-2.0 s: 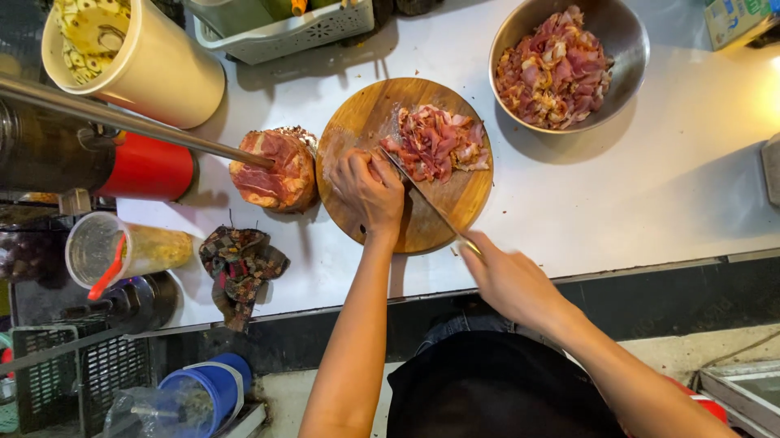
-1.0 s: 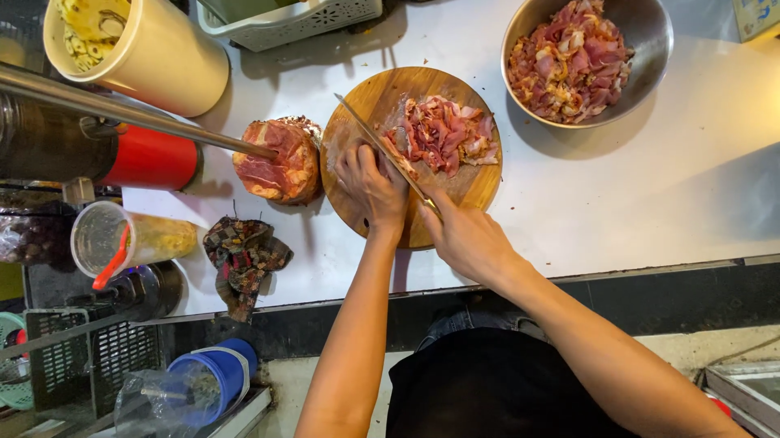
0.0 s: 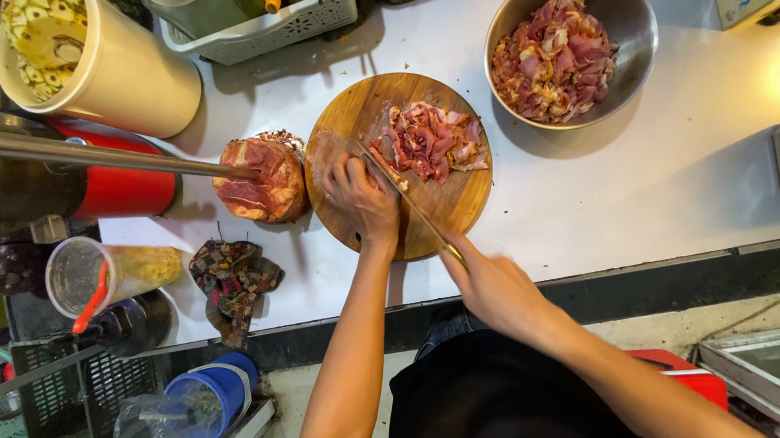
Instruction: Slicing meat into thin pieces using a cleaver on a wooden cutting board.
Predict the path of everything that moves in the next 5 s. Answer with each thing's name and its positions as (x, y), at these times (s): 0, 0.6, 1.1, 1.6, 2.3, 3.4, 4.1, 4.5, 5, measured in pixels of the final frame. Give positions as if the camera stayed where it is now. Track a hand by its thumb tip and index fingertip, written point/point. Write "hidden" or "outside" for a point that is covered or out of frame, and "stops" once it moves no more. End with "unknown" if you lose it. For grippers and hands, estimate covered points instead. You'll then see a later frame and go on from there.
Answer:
cleaver with wooden handle: (422, 215) (413, 197) (414, 200) (440, 206) (413, 206) (406, 192) (430, 222) (439, 233) (432, 215)
right hand: (448, 261)/(447, 234) (439, 240)/(443, 222) (439, 241)/(441, 219) (461, 249)/(462, 224) (442, 258)/(443, 227) (432, 238)/(435, 215) (451, 263)/(452, 242) (461, 276)/(460, 248) (451, 254)/(454, 227)

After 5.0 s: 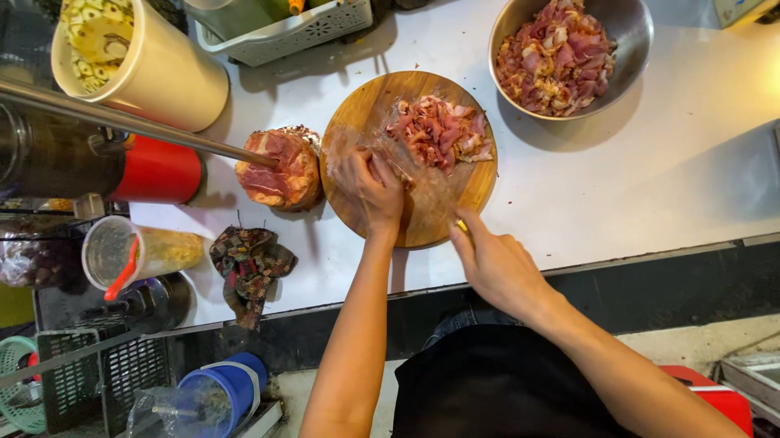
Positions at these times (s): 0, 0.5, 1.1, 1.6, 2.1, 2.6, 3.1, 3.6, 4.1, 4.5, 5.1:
cleaver with wooden handle: (435, 198) (407, 183) (407, 182) (426, 204) (431, 211) (411, 179) (459, 221) (467, 171) (494, 169) (587, 194) (509, 154)
left hand: (378, 155)/(372, 158) (392, 151)/(371, 154) (388, 150)/(372, 158) (385, 152)/(374, 161) (380, 157)/(375, 159) (383, 155)/(377, 156) (376, 152)/(372, 155) (434, 174)/(423, 148) (484, 188)/(477, 139) (465, 156)/(454, 118) (431, 117)/(398, 106)
right hand: (453, 235)/(457, 211) (431, 224)/(436, 202) (432, 225)/(433, 201) (449, 245)/(449, 224) (447, 247)/(451, 226) (434, 222)/(439, 203) (491, 263)/(490, 244) (491, 224)/(508, 167) (522, 227)/(551, 142) (618, 251)/(665, 160) (524, 206)/(531, 172)

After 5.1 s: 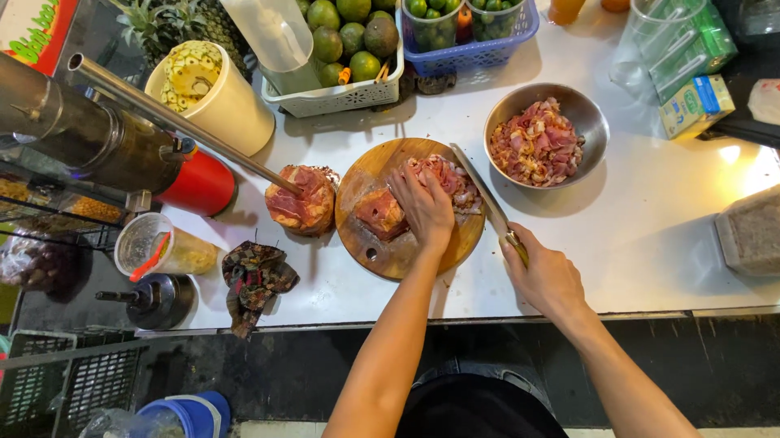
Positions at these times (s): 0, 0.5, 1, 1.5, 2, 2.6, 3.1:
cleaver with wooden handle: (491, 207) (466, 206) (476, 213) (451, 228) (571, 172) (581, 173) (444, 178)
pile of thin meat slices: (445, 180) (442, 183) (436, 184) (422, 182) (531, 121) stops
left hand: (429, 172)/(402, 162) (428, 168)/(415, 157) (418, 166)/(403, 157) (427, 174)/(413, 157) (530, 115)/(520, 102) (507, 111)/(502, 83) (446, 202)/(433, 164)
right hand: (502, 251)/(510, 224) (487, 245)/(490, 224) (496, 249)/(490, 233) (466, 249)/(451, 239) (571, 204)/(563, 191) (591, 207)/(582, 190) (473, 231)/(479, 180)

